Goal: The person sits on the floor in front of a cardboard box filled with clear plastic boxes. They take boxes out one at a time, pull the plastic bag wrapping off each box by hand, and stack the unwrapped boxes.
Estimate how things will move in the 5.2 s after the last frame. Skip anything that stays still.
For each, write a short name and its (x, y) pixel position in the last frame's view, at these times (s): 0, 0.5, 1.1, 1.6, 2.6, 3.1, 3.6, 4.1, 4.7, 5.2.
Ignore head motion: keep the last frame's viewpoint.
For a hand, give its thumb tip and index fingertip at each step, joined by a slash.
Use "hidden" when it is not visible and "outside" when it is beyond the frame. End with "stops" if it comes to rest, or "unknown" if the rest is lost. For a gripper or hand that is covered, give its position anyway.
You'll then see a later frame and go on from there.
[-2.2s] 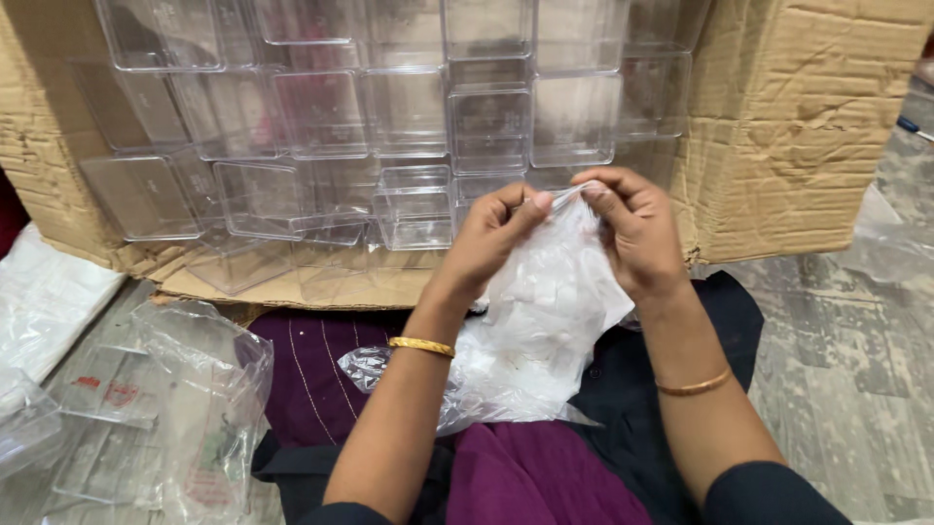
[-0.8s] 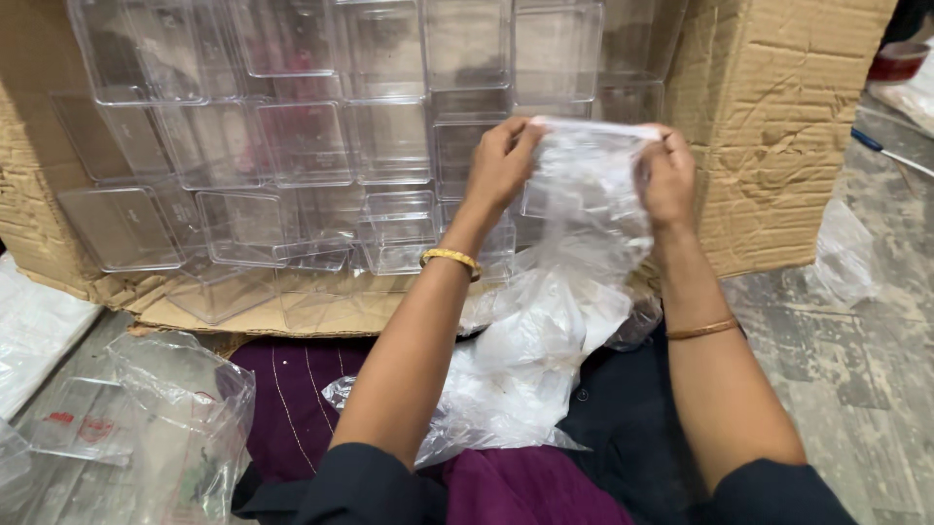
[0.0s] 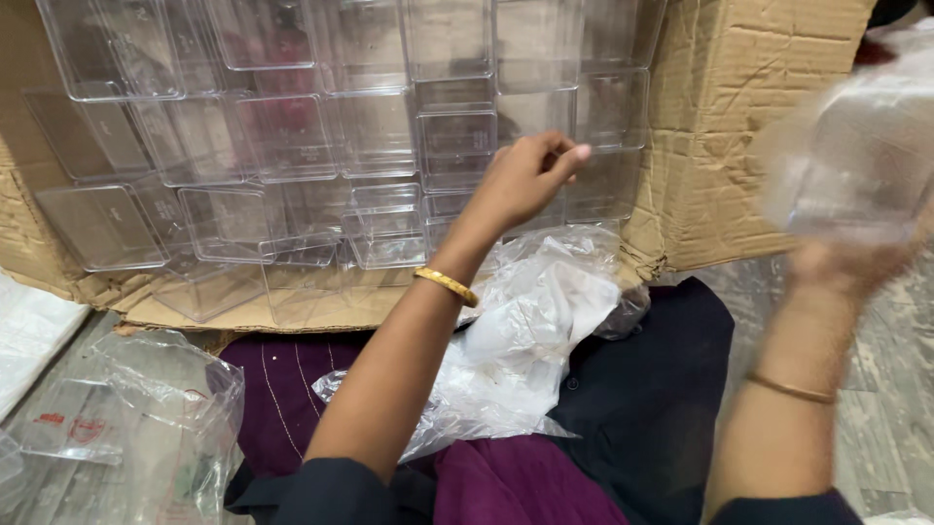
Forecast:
clear plastic box: (861, 168) (823, 230) (798, 268) stops
thin clear plastic bag: (846, 160) (820, 233) (804, 264) stops
thin clear plastic bag: (562, 255) (562, 255) (572, 255) (621, 170) (573, 218) (513, 219) (543, 222) (537, 229) (542, 250) (538, 234)
left hand: (586, 152)/(573, 162) (542, 223)/(534, 219) (551, 225)/(558, 222) (547, 159)/(581, 218) (493, 268)/(525, 204) (456, 149)/(443, 106) (528, 134)/(534, 135) (561, 178)/(556, 156) (537, 176)/(549, 192) (548, 164)/(526, 164)
right hand: (921, 179)/(852, 155) (862, 227)/(846, 225) (576, 261)/(572, 239) (655, 139)/(651, 153) (603, 162)/(598, 139) (564, 170)/(563, 174) (596, 157)/(602, 153) (579, 162)/(575, 155) (617, 125)/(609, 121) (579, 148)/(575, 144)

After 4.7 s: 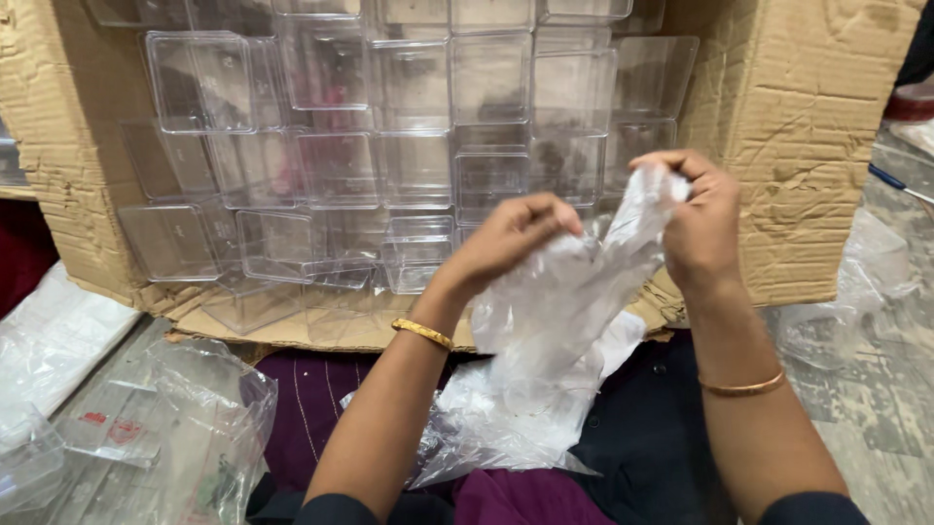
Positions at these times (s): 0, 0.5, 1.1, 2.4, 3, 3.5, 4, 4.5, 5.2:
clear plastic box: (572, 93) (572, 93) (572, 93) (641, 175) (667, 217) (680, 219) (669, 224) (631, 356) (571, 448)
thin clear plastic bag: (569, 284) (566, 269) (581, 159) (617, 216) (644, 243) (656, 245) (643, 258) (593, 360) (574, 413)
left hand: (567, 215)/(577, 230) (578, 205)/(557, 203) (541, 98)/(519, 105) (578, 123)/(565, 124) (625, 198)/(604, 192) (607, 188)/(594, 191) (597, 199)/(598, 186) (604, 210)/(609, 208) (663, 241)/(663, 239)
right hand: (645, 171)/(637, 167) (608, 191)/(604, 187) (699, 93)/(691, 99) (706, 143)/(655, 122) (695, 181)/(646, 157) (717, 201)/(672, 171) (702, 211)/(657, 182) (663, 300)/(611, 261) (587, 386)/(539, 352)

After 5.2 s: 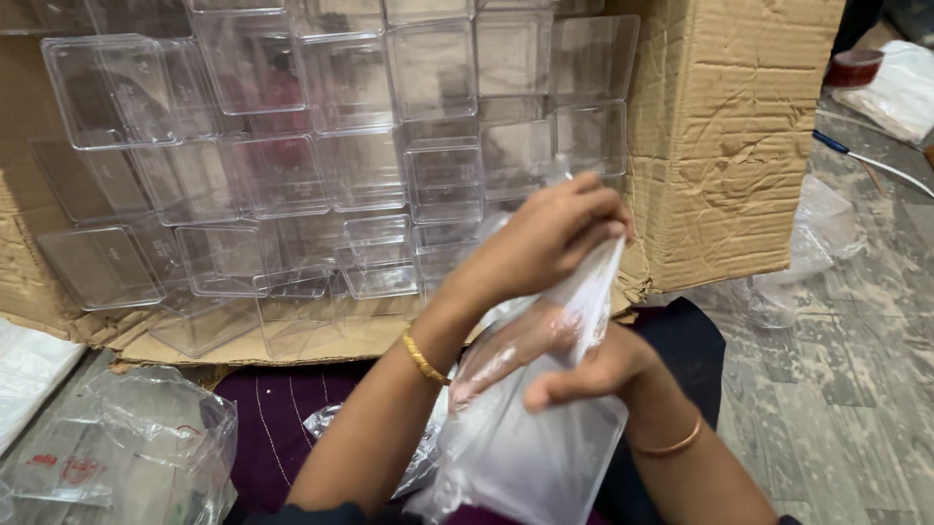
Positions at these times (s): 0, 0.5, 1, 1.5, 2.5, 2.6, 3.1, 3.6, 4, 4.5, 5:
clear plastic box: (537, 445) (874, 258) (770, 315) (809, 271) (790, 279) stops
thin clear plastic bag: (540, 408) (869, 258) (770, 315) (815, 264) (794, 276) stops
clear plastic box: (445, 184) (445, 184) (445, 184) (445, 184) (445, 184) (445, 184) (445, 184) (445, 184) (445, 184) (451, 193) (509, 193)
thin clear plastic bag: hidden (564, 250) (570, 230) (551, 193) (525, 236) (536, 238) (487, 310) (467, 304) (436, 270) (454, 206) (488, 210)
left hand: (615, 227)/(616, 224) (601, 181)/(594, 180) (612, 197)/(601, 195) (599, 186)/(600, 156) (515, 221)/(497, 163) (529, 252)/(511, 193) (477, 247)/(502, 256) (466, 230)/(481, 212) (384, 209)/(387, 228) (403, 174)/(410, 148) (453, 134)/(463, 133)
right hand: (547, 383)/(500, 351) (916, 236)/(916, 231) (776, 324)/(817, 332) (753, 307)/(755, 263) (596, 184)/(602, 172) (584, 191)/(597, 186) (528, 231)/(515, 195) (509, 211)/(502, 206) (576, 205)/(556, 227) (495, 159)/(481, 138) (554, 135)/(503, 134)

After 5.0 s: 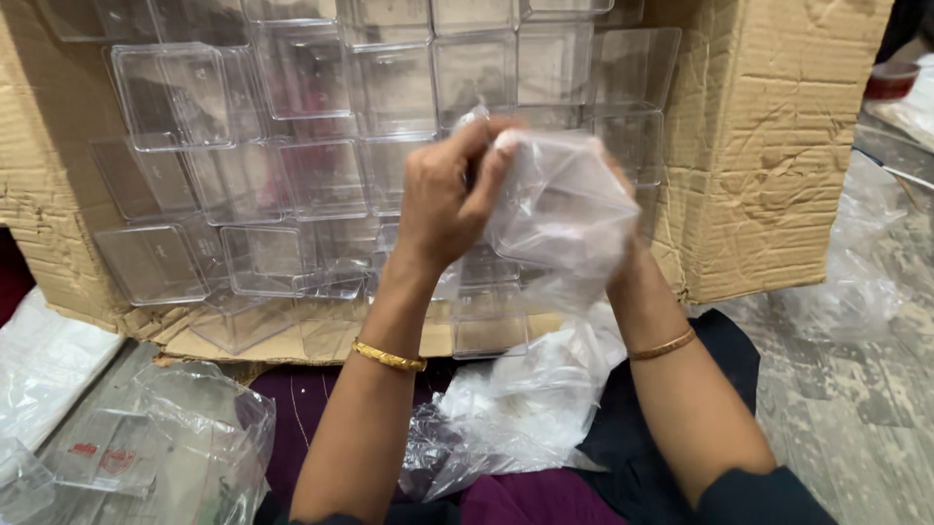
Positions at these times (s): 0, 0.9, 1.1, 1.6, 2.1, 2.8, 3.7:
clear plastic box: (562, 201) (861, 354) (844, 288) (828, 286) stops
thin clear plastic bag: (565, 219) (862, 350) (847, 283) (834, 282) stops
thin clear plastic bag: hidden (534, 301) (531, 293) (551, 263) (524, 264) (530, 290) (484, 346)
left hand: (502, 142)/(509, 141) (581, 186)/(585, 183) (571, 178)/(580, 178) (562, 172)/(582, 173) (505, 280)/(499, 209) (485, 306)/(486, 253) (438, 269)/(464, 247)
right hand: (599, 145)/(545, 142) outside/(914, 383) (862, 303)/(850, 307) (793, 198)/(778, 174) (588, 241)/(596, 232) (554, 257)/(560, 245) (505, 330)/(502, 330)

